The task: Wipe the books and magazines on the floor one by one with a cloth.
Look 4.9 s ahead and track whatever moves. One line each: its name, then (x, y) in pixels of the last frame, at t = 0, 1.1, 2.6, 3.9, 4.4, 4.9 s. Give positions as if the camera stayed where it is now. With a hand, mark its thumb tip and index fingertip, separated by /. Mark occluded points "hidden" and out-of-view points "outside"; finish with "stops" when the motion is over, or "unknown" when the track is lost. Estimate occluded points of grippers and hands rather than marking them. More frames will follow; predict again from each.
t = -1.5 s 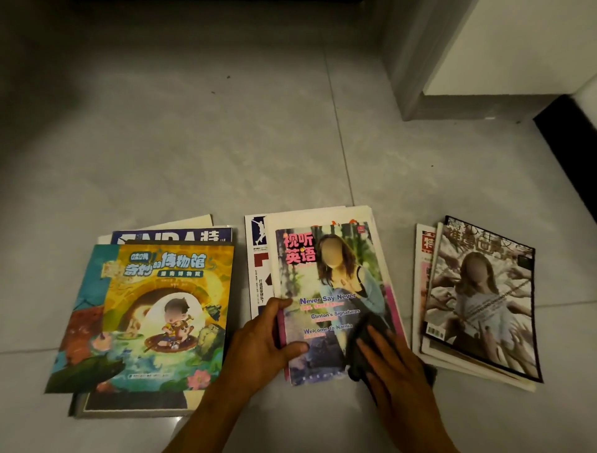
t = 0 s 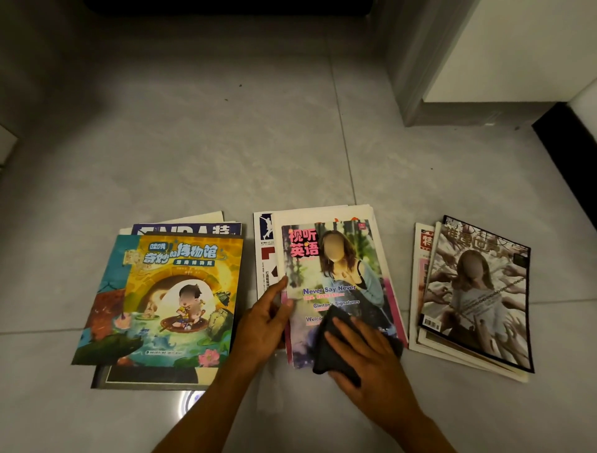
dark gray cleaning cloth: (349, 344) (394, 381) (341, 335) (348, 267) (381, 270) (398, 270)
English magazine with woman on cover and black back: (338, 291) (333, 289) (319, 313) (329, 310) (327, 312) (332, 309)
left hand: (292, 297)/(289, 278) (320, 297)/(311, 287) (279, 313)/(285, 316) (308, 302)/(304, 284) (298, 310)/(293, 295) (302, 310)/(301, 299)
right hand: (330, 372)/(329, 331) (389, 337)/(384, 324) (310, 367)/(309, 328) (333, 272)/(343, 240) (371, 243)/(371, 226) (385, 240)/(387, 223)

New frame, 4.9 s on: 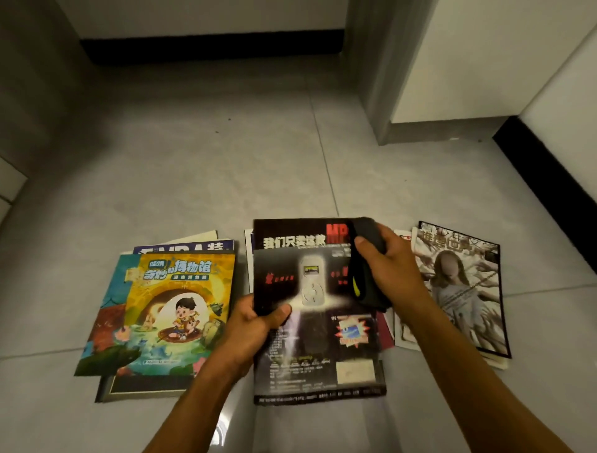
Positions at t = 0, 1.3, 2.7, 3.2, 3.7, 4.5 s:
dark gray cleaning cloth: (369, 264) (442, 270) (336, 317) (348, 305) (332, 301) (334, 308)
English magazine with woman on cover and black back: (317, 306) (444, 246) (446, 272) stops
left hand: (289, 307)/(288, 297) (292, 302)/(301, 300) (302, 325)/(285, 320) (290, 319)/(290, 321) (284, 315)/(286, 322) (296, 323)/(289, 332)
right hand: (357, 239)/(357, 224) (430, 283)/(440, 257) (333, 332)/(335, 306) (349, 312)/(354, 291) (315, 327)/(326, 295) (336, 316)/(334, 291)

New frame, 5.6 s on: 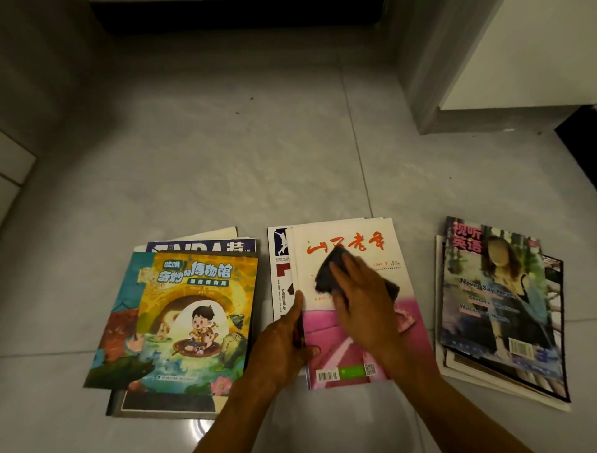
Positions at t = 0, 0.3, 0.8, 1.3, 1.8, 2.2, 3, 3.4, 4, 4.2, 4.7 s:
dark gray cleaning cloth: (345, 276) (350, 276) (328, 274) (331, 243) (372, 238) (388, 241) (343, 314) (360, 345) (347, 261) (328, 251) (394, 353)
left hand: (315, 349)/(299, 290) (316, 347)/(298, 289) (317, 348)/(297, 288) (318, 346)/(296, 286) (317, 346)/(297, 287) (317, 346)/(297, 287) (295, 317)/(301, 289) (301, 314)/(299, 288) (326, 343)/(295, 291) stops
right hand: (333, 290)/(334, 263) (337, 290)/(332, 271) (322, 293)/(305, 262) (316, 255)/(301, 230) (362, 246)/(360, 221) (377, 246)/(385, 224) (338, 333)/(327, 300) (354, 364)/(345, 326) (331, 274)/(334, 241) (317, 267)/(312, 236) (368, 369)/(372, 322)

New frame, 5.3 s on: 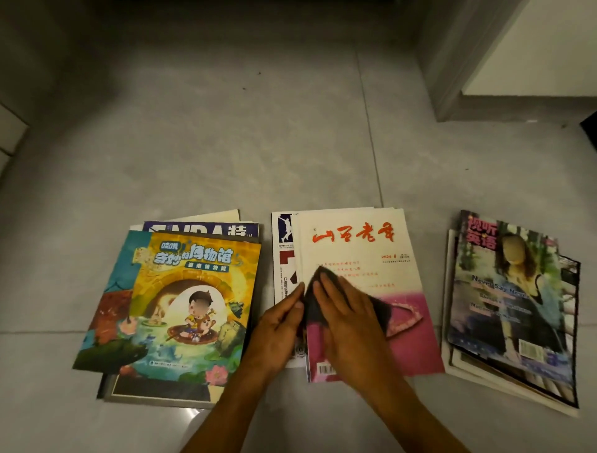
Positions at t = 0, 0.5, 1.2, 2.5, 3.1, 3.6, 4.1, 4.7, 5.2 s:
dark gray cleaning cloth: (336, 301) (376, 327) (407, 279) (490, 305) (475, 340) (473, 317) (361, 320) (360, 289) (327, 264)
white and pink magazine with red title: (362, 291) (376, 292) (380, 352) (383, 330) (414, 306) (376, 312) (368, 308) stops
left hand: (304, 300)/(304, 279) (351, 323)/(343, 293) (353, 310)/(365, 283) (308, 281)/(324, 285) (383, 343)/(373, 293) (334, 328)/(332, 314) (318, 329)/(310, 327) (317, 331)/(306, 334) (318, 330)/(304, 334)
right hand: (318, 340)/(316, 291) (365, 337)/(368, 289) (410, 287)/(391, 262) (479, 278)/(478, 262) (423, 321)/(408, 297) (443, 290)/(466, 267) (349, 350)/(349, 311) (342, 327)/(340, 287) (328, 279)/(314, 251)

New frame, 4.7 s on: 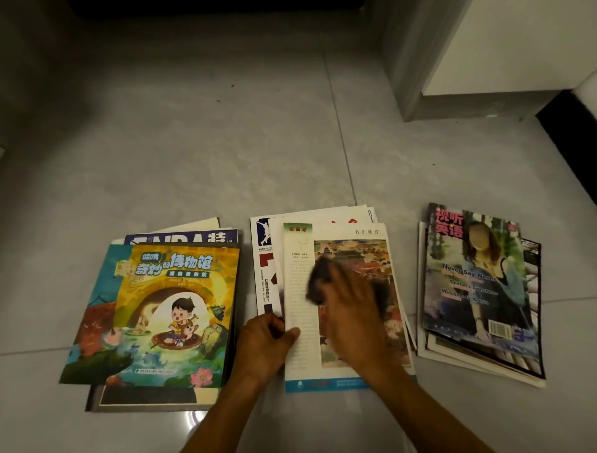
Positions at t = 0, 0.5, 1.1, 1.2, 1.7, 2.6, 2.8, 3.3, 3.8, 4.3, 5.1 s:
dark gray cleaning cloth: (338, 285) (305, 263) (333, 236) (317, 282) (323, 359) (329, 271) (295, 258) (382, 279) (389, 361) (464, 369) (432, 422)
white and pink magazine with red title: (343, 304) (343, 304) (343, 304) (343, 304) (343, 304) (343, 304) (343, 304) (343, 304) (344, 301) (431, 245) (485, 273)
left hand: (297, 328)/(287, 332) (298, 328)/(285, 332) (297, 328)/(284, 334) (297, 327)/(285, 335) (296, 328)/(286, 333) (295, 327)/(284, 334) (296, 327)/(285, 332) (296, 326)/(286, 331) (301, 322)/(296, 324) (338, 282)/(348, 279) (311, 338)/(289, 326)
right hand: (323, 323)/(318, 284) (307, 278)/(291, 252) (320, 256)/(311, 236) (307, 302)/(295, 279) (321, 388)/(303, 361) (312, 294)/(307, 264) (284, 273)/(271, 248) (371, 298)/(375, 270) (350, 394)/(369, 339) (475, 317)/(493, 303) (428, 379)/(414, 369)

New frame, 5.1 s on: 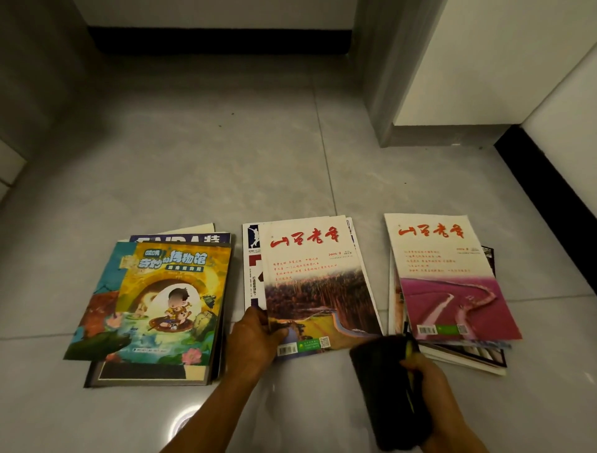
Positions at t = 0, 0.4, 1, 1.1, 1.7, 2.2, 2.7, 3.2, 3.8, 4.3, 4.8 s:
dark gray cleaning cloth: (390, 392) (325, 289) (295, 308) (325, 285) (337, 274) (297, 247) (296, 232) (337, 237) (283, 342) (294, 305) (341, 260)
left hand: (291, 327)/(272, 317) (280, 322)/(276, 325) (273, 321)/(268, 322) (274, 319)/(268, 322) (274, 319)/(267, 322) (276, 318)/(270, 320) (275, 317)/(268, 320) (274, 319)/(267, 322) (254, 290)/(272, 306) (279, 320)/(273, 320) (282, 325)/(272, 322)
right hand: (387, 355)/(377, 349) (316, 306)/(324, 284) (298, 325)/(301, 305) (318, 303)/(326, 283) (330, 286)/(333, 268) (282, 257)/(285, 230) (281, 239)/(286, 211) (312, 252)/(319, 224) (270, 368)/(264, 323) (289, 332)/(286, 290) (329, 277)/(336, 246)

